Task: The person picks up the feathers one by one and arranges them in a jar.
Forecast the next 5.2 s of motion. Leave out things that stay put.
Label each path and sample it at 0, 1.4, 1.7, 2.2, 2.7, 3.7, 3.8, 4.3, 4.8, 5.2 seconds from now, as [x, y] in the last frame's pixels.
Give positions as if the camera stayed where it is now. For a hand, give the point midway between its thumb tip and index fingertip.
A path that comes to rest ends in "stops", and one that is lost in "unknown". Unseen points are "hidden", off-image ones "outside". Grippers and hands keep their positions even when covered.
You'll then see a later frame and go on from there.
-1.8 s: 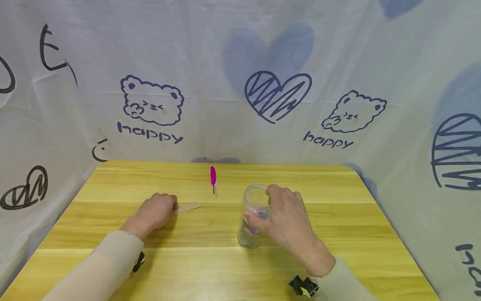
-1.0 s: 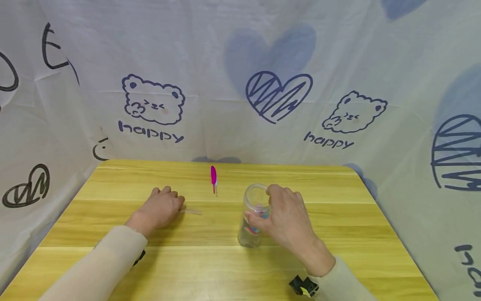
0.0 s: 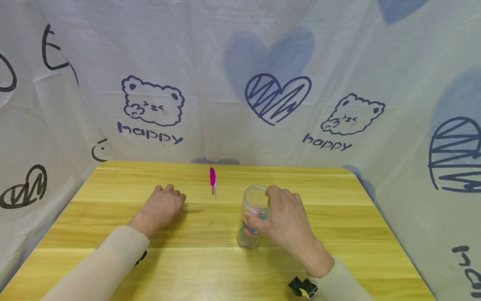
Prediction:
pale beige feather: [189, 210] [258, 167] [270, 177] [259, 187] hidden hidden hidden hidden hidden hidden
magenta feather: [213, 178] [213, 178] [213, 178] [213, 178] [213, 178] [213, 178] [213, 178] [213, 176] [216, 185] [214, 192]
light blue feather: [215, 185] [215, 185] [215, 185] [215, 185] [215, 185] [215, 185] [215, 185] [215, 181] [218, 191] [211, 198]
left hand: [182, 205] [252, 174] [259, 182] [249, 189] [249, 189] [208, 172] [207, 179] [220, 197] [216, 207] [197, 206]

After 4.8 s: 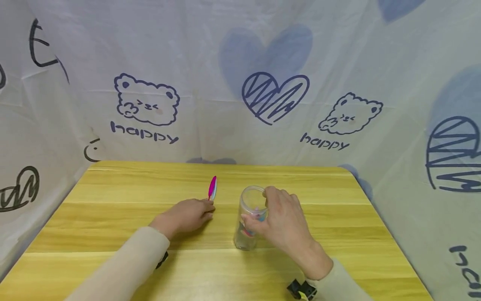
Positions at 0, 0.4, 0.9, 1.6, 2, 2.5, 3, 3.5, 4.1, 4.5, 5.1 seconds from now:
magenta feather: [213, 186] [210, 195] [208, 195] [210, 196] [210, 196] [210, 200] [206, 194] [206, 182] [210, 171] [230, 161] [268, 171]
light blue feather: [214, 192] [207, 200] stops
left hand: [213, 208] [193, 208] [195, 195] [199, 196] [200, 196] [200, 195] [197, 196] [200, 184] [205, 176] [220, 172] [258, 181]

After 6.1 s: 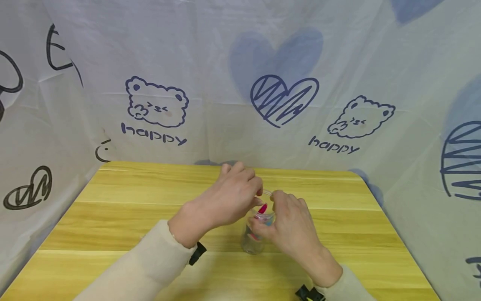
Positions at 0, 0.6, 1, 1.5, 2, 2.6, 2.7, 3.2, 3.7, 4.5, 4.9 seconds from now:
light blue feather: [212, 202] [212, 202] [212, 202] [212, 202] [212, 202] [207, 204] [202, 204] [198, 206] [199, 205] [199, 203] [201, 191]

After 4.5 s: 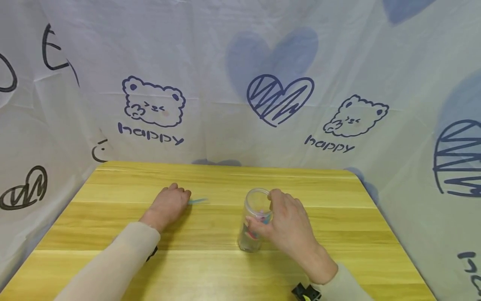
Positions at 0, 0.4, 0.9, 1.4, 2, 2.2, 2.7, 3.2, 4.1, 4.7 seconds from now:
light blue feather: [195, 201] [198, 189] [203, 180] [209, 177] [213, 174] [215, 173] [221, 172] [233, 170] [270, 173] [267, 182]
left hand: [185, 197] [188, 189] [194, 182] [199, 177] [202, 175] [202, 175] [208, 174] [219, 174] [253, 177] [254, 190]

